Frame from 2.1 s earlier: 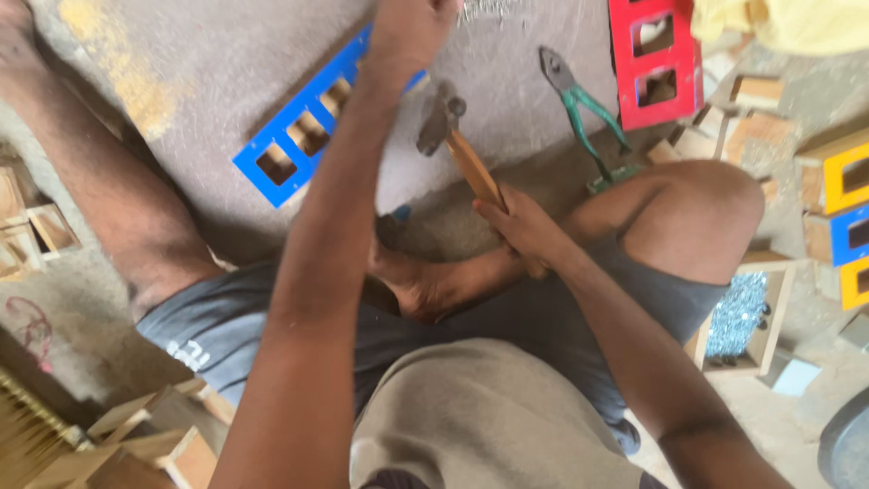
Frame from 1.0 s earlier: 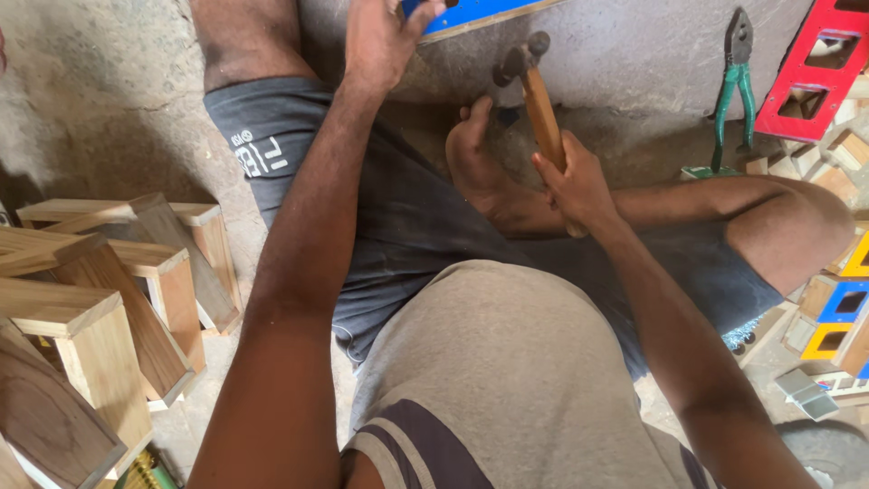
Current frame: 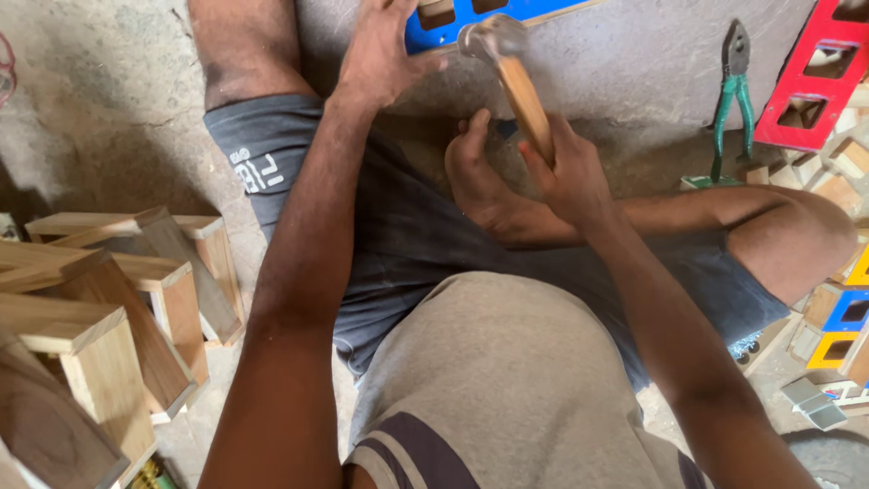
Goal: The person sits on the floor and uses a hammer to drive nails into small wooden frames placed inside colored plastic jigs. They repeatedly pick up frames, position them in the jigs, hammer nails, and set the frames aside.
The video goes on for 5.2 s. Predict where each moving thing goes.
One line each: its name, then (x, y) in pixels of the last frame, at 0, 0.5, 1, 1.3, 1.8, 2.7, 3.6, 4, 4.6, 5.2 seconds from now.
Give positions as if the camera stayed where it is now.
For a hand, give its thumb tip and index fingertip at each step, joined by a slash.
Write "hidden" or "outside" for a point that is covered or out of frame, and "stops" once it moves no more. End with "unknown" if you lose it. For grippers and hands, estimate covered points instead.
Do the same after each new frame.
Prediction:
hammer with wooden handle: (525, 106) (518, 81) (546, 46) (565, 136) (566, 149) (567, 172) stops
wooden box with blue window panel: (489, 14) (518, 3) (511, 0) outside (660, 168) (850, 301) outside stops
rectangular wooden frame: hidden hidden hidden hidden hidden hidden hidden hidden (496, 8) outside
red panel with four windows: (826, 65) (826, 65) (826, 65) (826, 65) (826, 65) (826, 65) (826, 65) (826, 65) (826, 65) (817, 108)
left hand: (435, 56)/(422, 6) (429, 47)/outside (424, 45)/outside (445, 34)/outside (533, 144)/(560, 38) (410, 107)/(412, 71) (460, 84)/(460, 44) (416, 71)/(409, 35) outside (404, 2)/outside
right hand: (527, 149)/(537, 122) (523, 136)/(535, 113) (529, 93)/(537, 85) (554, 161)/(581, 138) (603, 236)/(712, 146) (786, 291)/(819, 289) outside outside (666, 25)/outside (806, 100)/(849, 84)

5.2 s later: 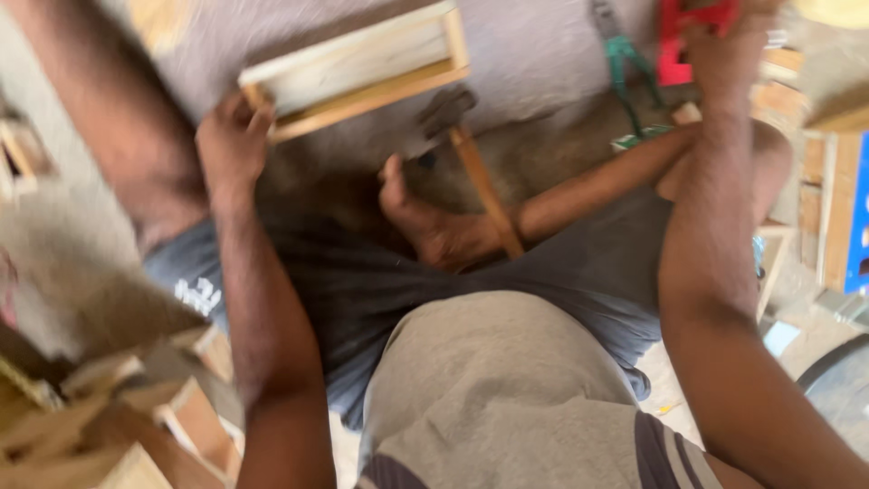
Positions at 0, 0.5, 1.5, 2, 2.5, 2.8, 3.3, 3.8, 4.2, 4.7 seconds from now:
rectangular wooden frame: (356, 71) (363, 70) (331, 101) (329, 97) (335, 88) (352, 83) (341, 74) (333, 93) (336, 97) (308, 57)
red panel with four windows: (695, 27) outside (337, 90) (333, 87) (334, 83) (346, 79) (337, 70) (329, 86) (335, 88) (307, 50)
left hand: (264, 112)/(249, 97) (265, 111)/(239, 100) (290, 155)/(252, 81) (280, 147)/(224, 94) (280, 141)/(230, 101) (317, 130)/(255, 76) outside (439, 23)/(444, 7) (386, 65)/(388, 46) (381, 47)/(384, 41)
right hand: (681, 25)/outside (646, 33)/(690, 9) (426, 106)/(389, 36) (427, 92)/(427, 42) (425, 84)/(432, 65) (432, 88)/(434, 51) (444, 93)/(449, 67) (432, 95)/(434, 63) (429, 95)/(414, 29) (424, 53)/outside

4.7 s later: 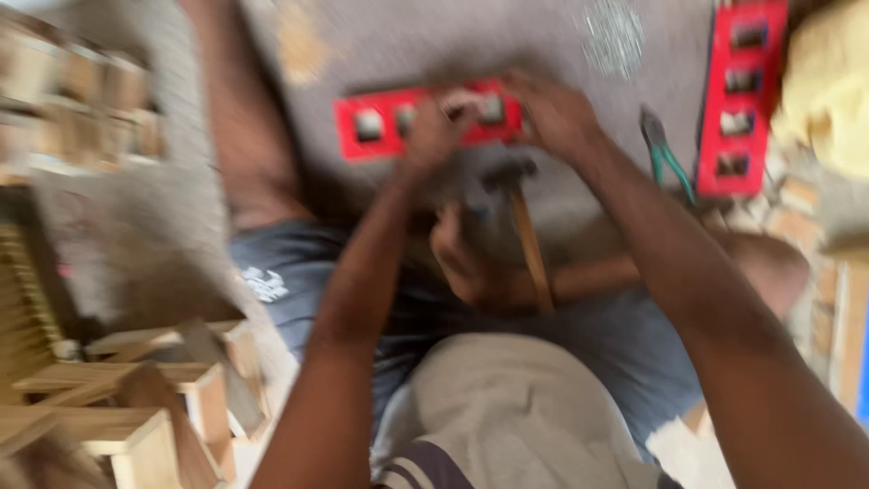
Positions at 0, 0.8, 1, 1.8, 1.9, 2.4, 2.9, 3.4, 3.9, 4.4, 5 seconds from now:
hammer with wooden handle: (524, 231) (524, 242) (537, 221) (535, 188) (547, 186) (549, 192) (566, 234) (561, 253) (563, 252) (569, 250) (513, 223)
rectangular wooden frame: (429, 122) (432, 135) (423, 144) (426, 144) (427, 144) (421, 145) (462, 149) (477, 150) (477, 150) (477, 150) (472, 139)
red panel with four windows: (429, 118) (434, 132) (424, 141) (427, 141) (427, 141) (421, 143) (461, 146) (476, 146) (476, 146) (476, 146) (472, 136)
left hand: (483, 130)/(486, 126) (492, 154)/(491, 147) (494, 154)/(493, 146) unknown
right hand: (515, 142)/(504, 93) (518, 256)/(530, 252) (537, 249)/(553, 247) (546, 214)/(561, 210) (552, 217)/(565, 214) (550, 222)/(559, 212) (558, 264)/(568, 271) (558, 260)/(572, 246) (559, 263)/(574, 242) (560, 256)/(562, 240) (513, 255)/(524, 256)

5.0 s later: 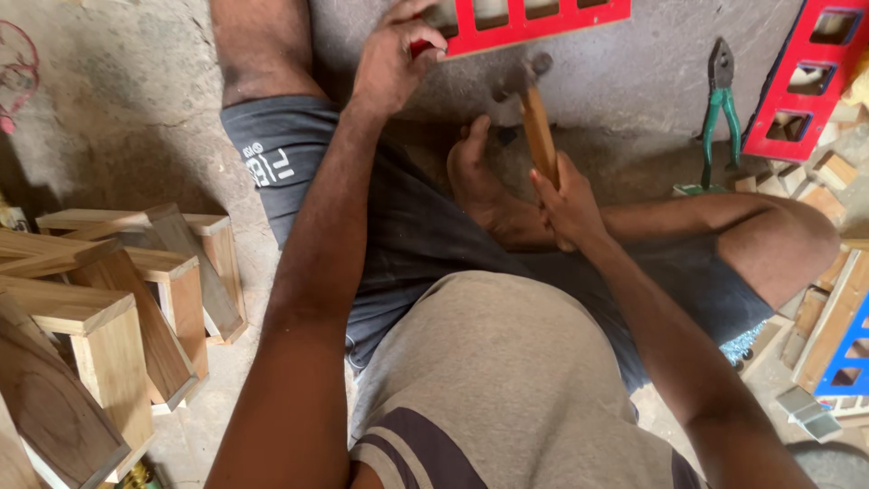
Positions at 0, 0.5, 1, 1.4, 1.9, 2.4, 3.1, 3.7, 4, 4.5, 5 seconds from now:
hammer with wooden handle: (539, 136) (505, 95) (627, 245) (581, 133) (584, 169) (587, 203) (598, 136) (600, 149) (596, 97) (620, 89) (622, 151)
rectangular wooden frame: (516, 16) (503, 24) (497, 29) (537, 1) outside (506, 38) (506, 38) (497, 24) (494, 20) (548, 15) (613, 8)
red panel with four windows: (516, 12) (503, 21) (498, 26) outside outside (509, 33) (509, 33) (498, 19) (495, 14) (549, 9) (612, 3)
left hand: (444, 53)/(444, 41) (443, 49)/(440, 42) (434, 58)/outside (483, 62)/outside outside outside outside (547, 45)/(549, 32) (545, 47)/(546, 32) unknown
right hand: (533, 173)/(543, 176) (508, 137)/(518, 111) (543, 182)/(561, 164) (566, 176)/(580, 171) (574, 104)/(584, 85) (583, 79)/(597, 101) (582, 136)/(587, 119) (586, 165)/(594, 169) (583, 130)/(599, 116) (600, 135)/(618, 114) (603, 183)/(604, 183)

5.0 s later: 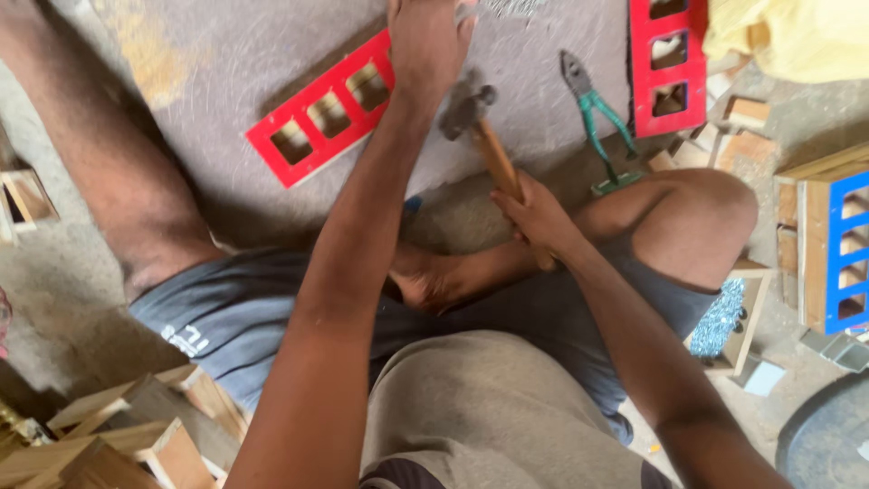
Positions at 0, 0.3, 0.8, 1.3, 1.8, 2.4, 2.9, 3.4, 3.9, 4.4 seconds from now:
hammer with wooden handle: (500, 166) (501, 148) (497, 111) (449, 188) (387, 158) (433, 158) (468, 250) stops
rectangular wooden frame: (346, 109) (346, 109) (346, 109) (330, 96) (329, 100) (329, 75) (559, 205) outside (868, 373) (868, 373)
red panel with four windows: (346, 103) (346, 103) (346, 103) (328, 91) (326, 98) (323, 73) (564, 200) outside (866, 391) (866, 391)
left hand: (475, 34)/(464, 4) outside (306, 123)/(306, 110) (318, 141)/(314, 132) (320, 147)/(306, 123) (319, 141)/(270, 73) (463, 209)/(514, 159) (396, 226)/(399, 193) (292, 197)/(287, 169) (305, 211)/(292, 185)
right hand: (495, 201)/(502, 196) (496, 177)/(506, 172) (491, 130)/(489, 144) (448, 208)/(460, 197) (399, 188)/(405, 164) (450, 213)/(464, 199) (527, 224)/(549, 141) outside (822, 99)/outside unknown

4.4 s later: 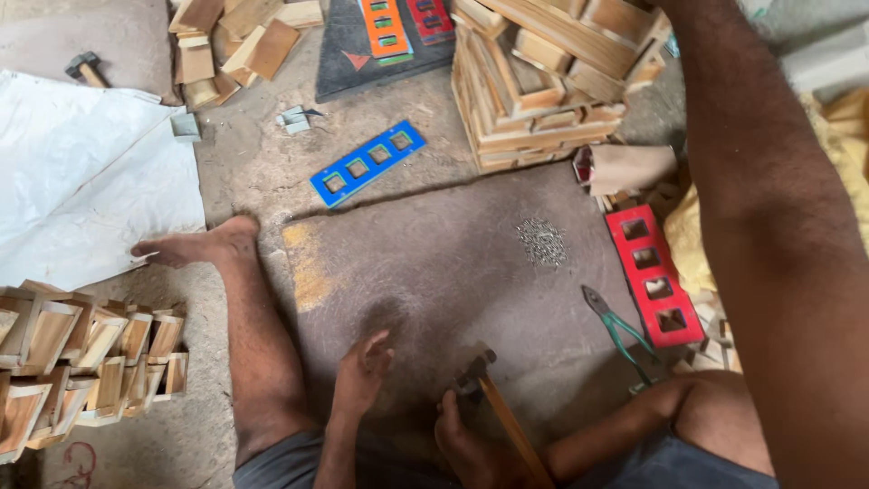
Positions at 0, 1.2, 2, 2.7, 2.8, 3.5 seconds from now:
hammer with wooden handle: (505, 414) (505, 414) (498, 315) (545, 336) (555, 363) (541, 330)
pale rectangular wooden frame: hidden (432, 292) (420, 288) (409, 304) (422, 311) (412, 306)
left hand: (392, 348)/(387, 329) (375, 291)/(364, 275) (420, 282)/(396, 256) (350, 315)/(335, 310) (358, 320)/(340, 309) (454, 325)/(417, 276)

